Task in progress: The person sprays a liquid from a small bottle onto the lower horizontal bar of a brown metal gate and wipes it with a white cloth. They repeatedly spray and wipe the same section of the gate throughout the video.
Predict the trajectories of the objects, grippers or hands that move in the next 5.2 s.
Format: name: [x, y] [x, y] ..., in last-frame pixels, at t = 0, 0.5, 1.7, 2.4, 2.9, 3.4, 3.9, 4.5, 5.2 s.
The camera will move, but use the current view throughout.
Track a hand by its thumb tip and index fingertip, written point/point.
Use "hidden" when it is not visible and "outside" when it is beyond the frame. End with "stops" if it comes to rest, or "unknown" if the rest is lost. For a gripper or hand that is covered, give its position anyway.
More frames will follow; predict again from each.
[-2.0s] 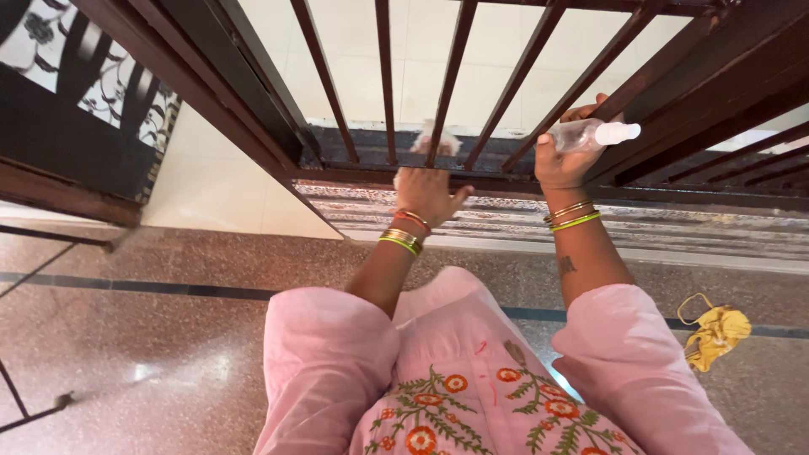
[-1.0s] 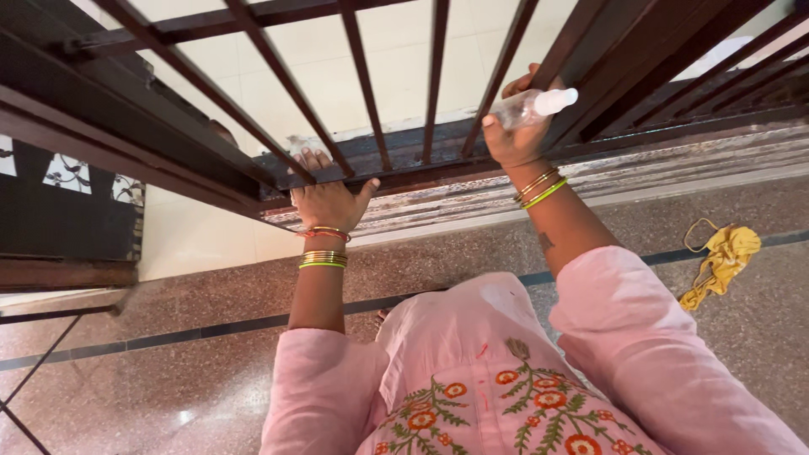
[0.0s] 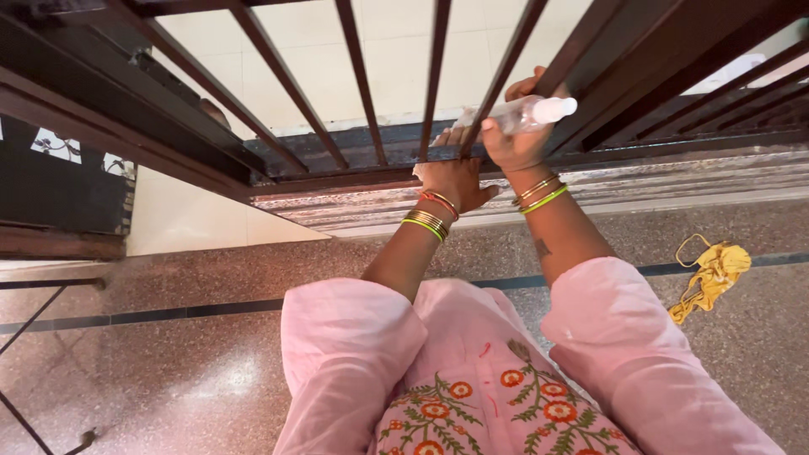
small clear spray bottle: [526, 115] [541, 120] [558, 121] [537, 127] [535, 128] [537, 127] [546, 121] [561, 123] [559, 126]
white wiping cloth: [445, 149] [378, 153] [301, 158] [445, 146] [448, 136] [423, 134] [310, 151] [288, 168] [329, 162]
left hand: [498, 193]/[473, 159] [431, 193]/[404, 136] [351, 220]/[319, 167] [463, 213]/[470, 154] [472, 193]/[476, 134] [452, 189]/[441, 133] [352, 197]/[322, 143] [331, 221]/[305, 180] [390, 219]/[348, 172]
right hand: [486, 123]/[543, 70] [487, 126]/[556, 79] [510, 117]/[579, 87] [485, 126]/[557, 89] [488, 126]/[557, 88] [490, 128]/[556, 88] [500, 122]/[561, 94] [516, 121]/[584, 96] [514, 129]/[579, 89]

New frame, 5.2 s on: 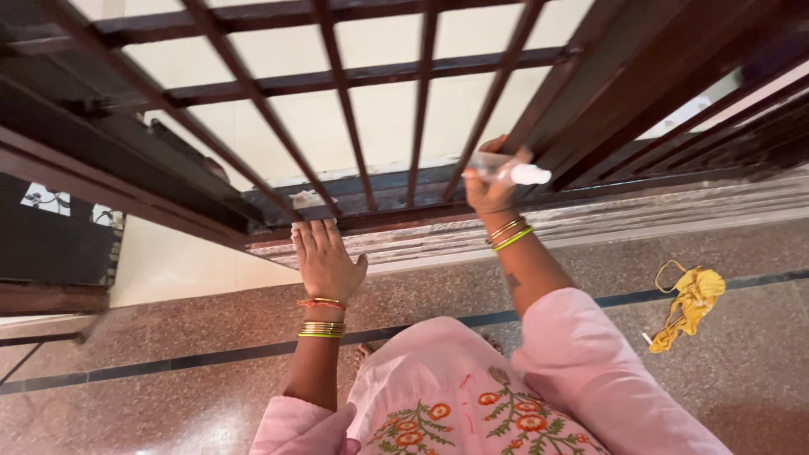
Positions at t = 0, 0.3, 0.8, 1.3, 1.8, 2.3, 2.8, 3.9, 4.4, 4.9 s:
small clear spray bottle: [506, 169] [502, 172] [484, 171] [479, 177] [474, 178] [499, 165] [516, 160] [525, 169] [526, 164] [542, 166]
white wiping cloth: [306, 207] [404, 192] [427, 214] [412, 218] [421, 204] [431, 189] [318, 217] [282, 224] [342, 213] [352, 217]
left hand: [364, 257]/[324, 215] [444, 250]/[417, 203] [483, 235]/[468, 192] [469, 236]/[457, 204] [464, 198]/[453, 186] [482, 217]/[471, 188] [375, 245]/[331, 198] [338, 247]/[297, 215] [391, 265]/[364, 224] [367, 242]/[379, 221]
right hand: [468, 173]/[520, 138] [469, 175]/[502, 144] [460, 176]/[488, 139] [457, 186]/[480, 141] [453, 187]/[473, 147] [471, 178]/[505, 134] [476, 164]/[535, 134] [498, 155]/[559, 138] [502, 146]/[555, 134] [512, 155]/[569, 141]

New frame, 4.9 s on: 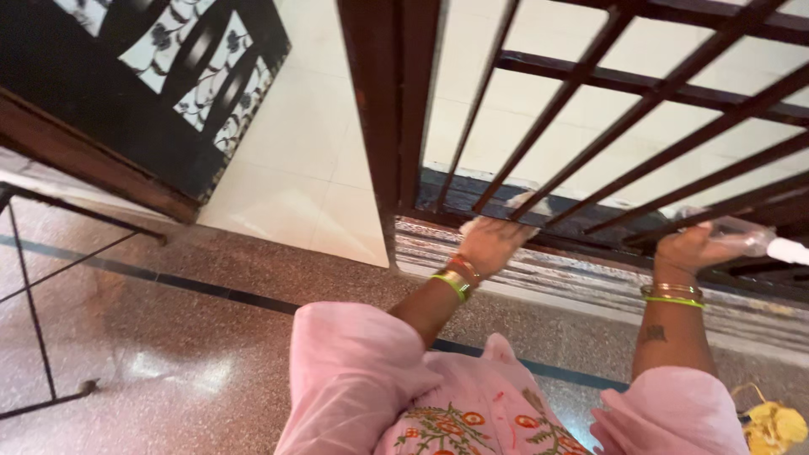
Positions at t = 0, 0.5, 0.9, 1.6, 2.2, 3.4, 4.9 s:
small clear spray bottle: [743, 236] [759, 243] [757, 242] [764, 247] [757, 244] [732, 257] [739, 285]
white wiping cloth: [508, 212] [399, 228] [439, 197] [463, 192] [463, 226] [599, 246] [641, 231]
left hand: [515, 242]/[534, 226] [404, 244]/[402, 224] [443, 232]/[440, 195] [450, 218]/[454, 183] [458, 245]/[461, 222] [587, 265]/[598, 237] [635, 270]/[644, 239]
right hand: [715, 213]/[788, 222] [720, 222]/[791, 228] [723, 221]/[786, 225] [729, 225]/[798, 235] [723, 223]/[789, 232] [701, 240]/[771, 250] [705, 294]/[721, 263]

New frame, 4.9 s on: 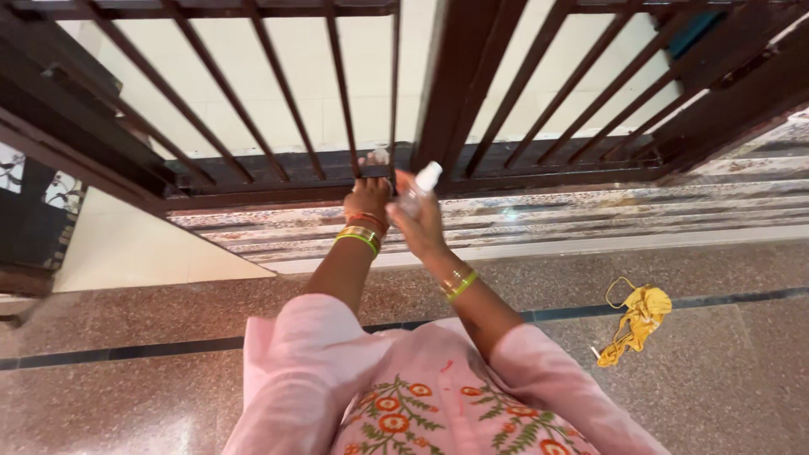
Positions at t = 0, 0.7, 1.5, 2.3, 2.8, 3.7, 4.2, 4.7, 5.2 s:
small clear spray bottle: [417, 190] [483, 315] [399, 218] [429, 109] [434, 120] [427, 120] [421, 122] [430, 119] [430, 126]
white wiping cloth: [375, 164] [373, 176] [246, 196] [18, 116] [95, 113] [201, 162] [186, 214] outside outside
left hand: [382, 203]/[384, 171] [366, 200]/[371, 171] [246, 206]/[231, 183] [21, 128]/outside [29, 102]/[64, 68] [187, 149]/[181, 132] [190, 207]/[179, 197] [2, 137]/outside outside
right hand: [390, 208]/[397, 173] [464, 320]/[466, 314] [374, 247]/[388, 208] [384, 116]/[429, 83] [387, 125]/[433, 96] [380, 123]/[437, 94] [371, 127]/[425, 104] [383, 126]/[435, 102] [387, 131]/[438, 108]

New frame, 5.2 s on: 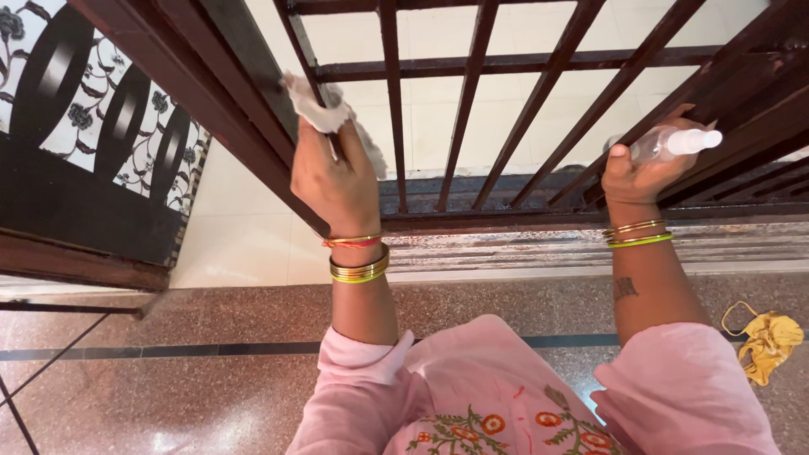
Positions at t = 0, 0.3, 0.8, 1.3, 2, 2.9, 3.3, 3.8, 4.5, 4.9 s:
small clear spray bottle: [662, 144] [667, 144] [669, 139] [676, 132] [669, 141] [673, 135] [642, 173] [581, 275] [512, 296] [457, 325]
white wiping cloth: [331, 119] [325, 78] [357, 136] [380, 197] [450, 193] [467, 190] [466, 207] [464, 184] [476, 215] [476, 215]
left hand: [345, 108]/[315, 94] [332, 91]/[295, 51] [360, 147]/[341, 127] [383, 202]/[377, 191] [454, 206]/[442, 184] [462, 208]/[453, 173] [450, 210]/[438, 196] [477, 217]/[470, 189] [511, 317]/[500, 273] [475, 338]/[464, 319]
right hand: [615, 149]/[666, 126] [617, 149]/[667, 128] [621, 143]/[662, 126] [626, 134]/[670, 115] [623, 143]/[658, 130] [631, 143]/[682, 111] [613, 178]/[654, 145] [562, 285]/[568, 274] [497, 327]/[498, 297] [475, 350]/[469, 312]

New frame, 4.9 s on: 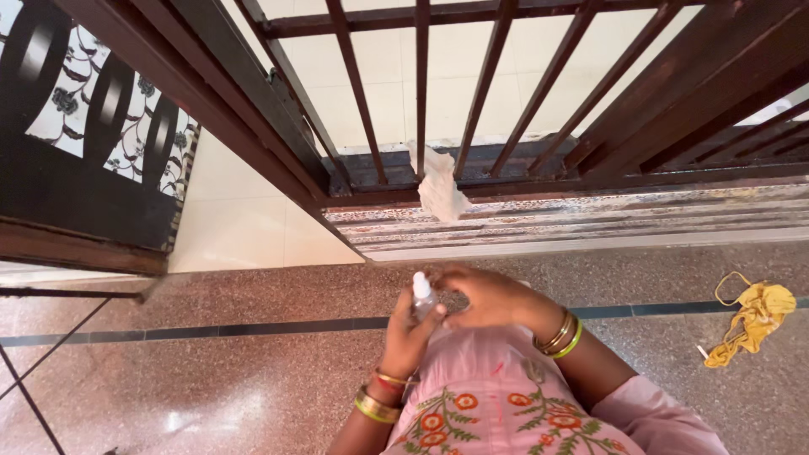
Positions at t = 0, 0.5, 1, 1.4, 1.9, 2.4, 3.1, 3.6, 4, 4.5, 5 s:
small clear spray bottle: [426, 298] [380, 310] [372, 300] [412, 303] [454, 292] [462, 293] [465, 297] [460, 302] [458, 279] [472, 285] [475, 300]
white wiping cloth: [437, 183] [421, 175] [428, 229] [428, 278] [477, 264] [493, 266] [498, 269] [496, 272] [495, 248] [506, 244] [502, 267]
left hand: [443, 310]/[433, 292] [399, 319]/[387, 289] [393, 310]/[387, 282] [416, 324]/[430, 293] [461, 312]/[460, 280] [475, 307]/[470, 280] [477, 313]/[474, 284] [472, 316]/[469, 287] [475, 293]/[466, 264] [491, 301]/[485, 270] [486, 317]/[488, 284]
right hand: [443, 323]/[438, 285] [411, 211]/[424, 162] [431, 243]/[431, 224] [434, 295]/[430, 279] [476, 301]/[467, 270] [725, 448]/[730, 405] [738, 453]/[751, 413] [743, 421]/[756, 383] [723, 428]/[738, 391] [505, 293]/[524, 249] [505, 283]/[501, 260]

